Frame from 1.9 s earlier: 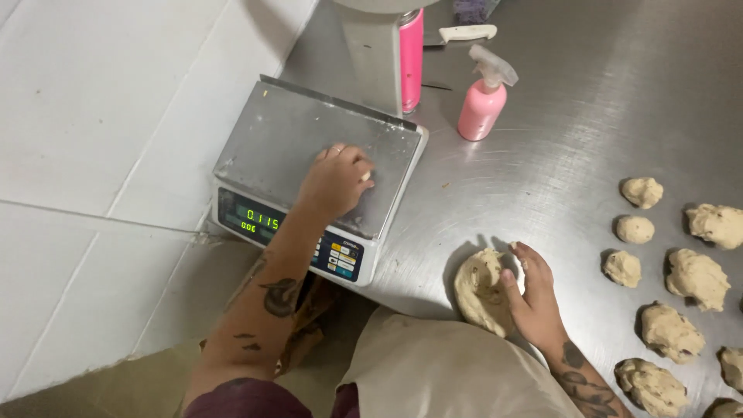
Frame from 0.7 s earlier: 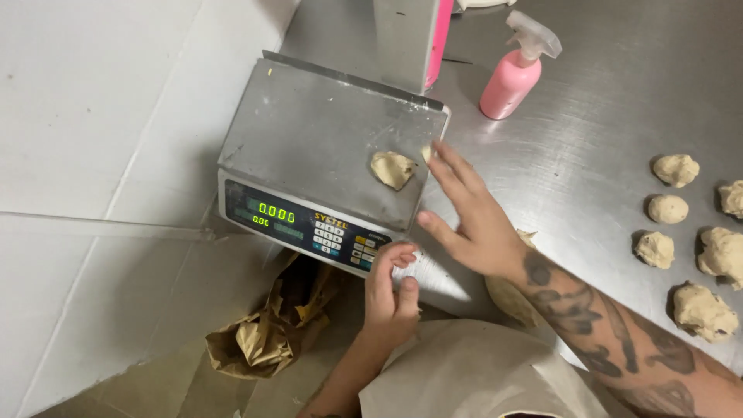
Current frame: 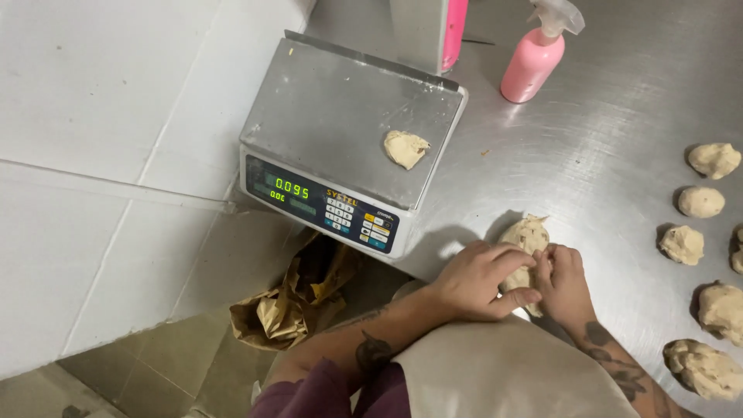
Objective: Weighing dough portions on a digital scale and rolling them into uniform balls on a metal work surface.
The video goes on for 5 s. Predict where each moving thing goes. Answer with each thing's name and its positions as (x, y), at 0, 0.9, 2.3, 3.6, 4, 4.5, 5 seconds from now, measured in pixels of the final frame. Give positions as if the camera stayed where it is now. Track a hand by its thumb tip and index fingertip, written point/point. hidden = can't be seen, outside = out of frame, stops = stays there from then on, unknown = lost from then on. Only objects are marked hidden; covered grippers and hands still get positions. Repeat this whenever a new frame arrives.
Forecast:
small smooth dough portion: (405, 149) (490, 230) (376, 111) stops
left hand: (539, 296)/(534, 268) (490, 213)/(488, 209) (471, 260)/(456, 219) (537, 301)/(560, 276) (479, 218)/(484, 210) (476, 221)/(480, 205) (511, 304)/(523, 279)
right hand: (539, 255)/(541, 264) (480, 273)/(514, 179) (528, 245)/(537, 213) (535, 288)/(522, 302) (557, 320)/(542, 323) (551, 280)/(557, 241) (522, 286)/(514, 267)

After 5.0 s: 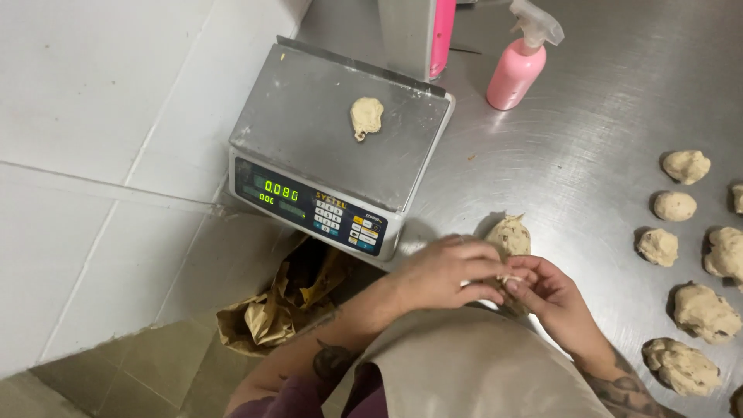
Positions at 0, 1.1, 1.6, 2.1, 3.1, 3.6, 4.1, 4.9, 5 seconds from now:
large dough lump: (509, 246) (571, 291) (522, 269) (557, 292) (515, 243) (515, 243) (526, 221) (514, 296) (505, 291)
small smooth dough portion: (367, 115) (619, 304) (637, 280) (641, 285) stops
small dough portion: hidden hidden hidden hidden (465, 250) (365, 136) stops
left hand: (499, 301)/(512, 277) (617, 310)/(604, 261) (537, 241)/(518, 209) (585, 301)/(565, 282) (477, 260)/(468, 247) (489, 271)/(494, 256) (541, 234)/(538, 209) (586, 242)/(533, 257) (564, 221)/(517, 242)
right hand: (511, 285)/(502, 266) (608, 289)/(601, 282) (595, 314)/(642, 275) (537, 333)/(570, 241) (564, 305)/(562, 296) (579, 308)/(571, 296) (583, 314)/(572, 300) (498, 269)/(495, 271) (486, 264)/(482, 258)

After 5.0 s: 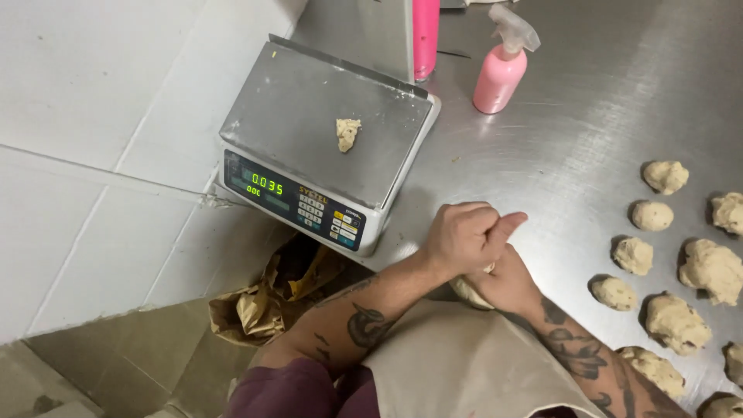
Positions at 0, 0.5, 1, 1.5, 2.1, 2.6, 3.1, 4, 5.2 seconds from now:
large dough lump: (471, 289) (459, 279) (482, 265) (486, 275) (481, 273) (474, 270) (483, 272) (490, 275) (505, 289)
small dough portion: (347, 134) (347, 134) (347, 134) (347, 134) (347, 134) (347, 134) (388, 161) (585, 314) (590, 320)
left hand: (523, 221)/(481, 241) (496, 209)/(451, 221) (382, 112)/(346, 89) (345, 125)/(349, 121) (467, 272)/(492, 258) (478, 290)/(481, 274) (386, 170)/(392, 149) (479, 229)/(480, 216) (537, 278)/(533, 265)
right hand: (459, 263)/(456, 257) (445, 267)/(444, 263) (482, 267)/(482, 266) (540, 255)/(532, 262) (538, 291)/(527, 282) (504, 295)/(501, 279) (548, 299)/(539, 281) (583, 332)/(580, 312) (465, 288)/(471, 235)

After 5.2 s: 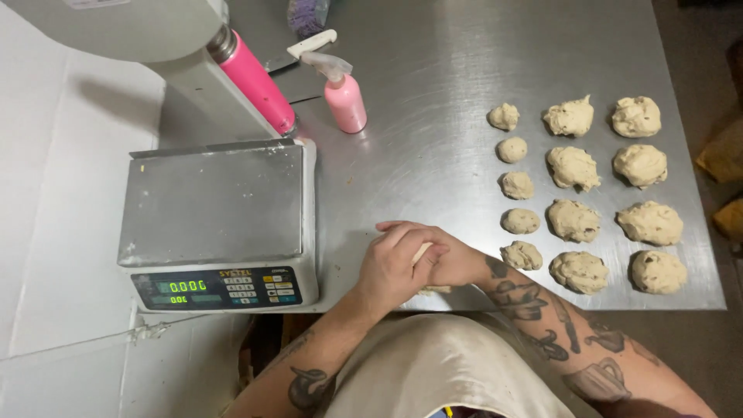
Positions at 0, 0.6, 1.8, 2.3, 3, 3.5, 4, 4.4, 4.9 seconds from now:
large dough lump: (427, 267) (413, 260) (373, 254) (385, 268) (373, 248) (385, 253) (389, 256) (405, 255) (395, 261)
left hand: (445, 245)/(438, 236) (441, 245)/(416, 251) (431, 250)/(430, 240) (394, 249)/(393, 252) (357, 168)/(355, 203) (213, 198)/(267, 213) (258, 190)/(228, 177) (401, 248)/(403, 236) (381, 254)/(381, 238)
right hand: (402, 285)/(383, 238) (386, 288)/(360, 228) (453, 195)/(416, 192) (409, 263)/(371, 228) (372, 250)/(382, 245) (376, 239)/(385, 251) (385, 252)/(390, 252) (394, 271)/(405, 207) (394, 285)/(390, 234)

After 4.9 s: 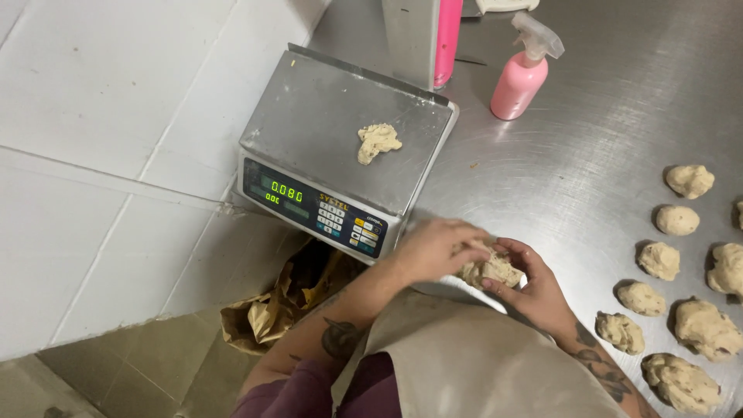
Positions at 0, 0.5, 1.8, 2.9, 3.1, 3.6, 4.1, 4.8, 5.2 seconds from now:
large dough lump: (490, 268) (490, 265) (512, 271) (504, 271) (514, 297) (491, 292) (500, 281) (506, 299) (503, 293)
small dough portion: (378, 142) (381, 138) (636, 158) stops
small dough portion: hidden hidden hidden hidden hidden (496, 232) (376, 117) (376, 126) (376, 126)
left hand: (486, 257)/(492, 241) (364, 142)/(380, 134) (630, 171)/(624, 153) (549, 221)/(524, 244) (585, 278)/(547, 277) (530, 254)/(513, 209) (410, 118)/(394, 126) (524, 270)/(504, 271) (527, 255)/(516, 230)
right hand: (478, 290)/(497, 239) (518, 283)/(518, 264) (609, 311)/(599, 296) (481, 307)/(489, 261) (474, 298)/(491, 246) (469, 259)/(472, 256) (517, 241)/(500, 247) (527, 295)/(523, 271) (513, 296)/(529, 261)

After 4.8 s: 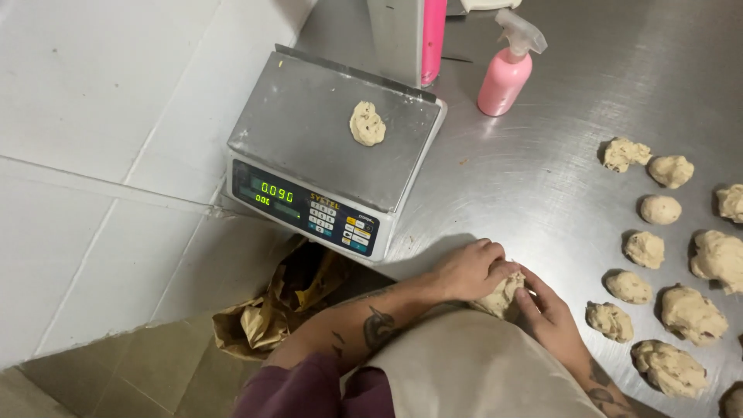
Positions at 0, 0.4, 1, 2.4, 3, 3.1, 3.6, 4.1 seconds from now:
large dough lump: (499, 294) (497, 288) (504, 279) (503, 282) (491, 277) (493, 276) (495, 289) (507, 257)
small dough portion: (367, 123) (367, 123) (465, 164) (607, 194) stops
small dough portion: hidden hidden hidden hidden hidden hidden (501, 239) (487, 203)
left hand: (516, 264)/(497, 267) (519, 249)/(508, 225) (442, 127)/(476, 132) (528, 259)/(508, 248) (517, 207)/(501, 235) (556, 261)/(513, 216) (549, 236)/(532, 232) (508, 145)/(514, 174)
right hand: (520, 289)/(516, 265) (507, 290)/(521, 255) (540, 300)/(538, 283) (562, 304)/(566, 277) (472, 281)/(472, 264) (467, 268)/(486, 242) (478, 264)/(488, 235) (490, 223)/(497, 212)

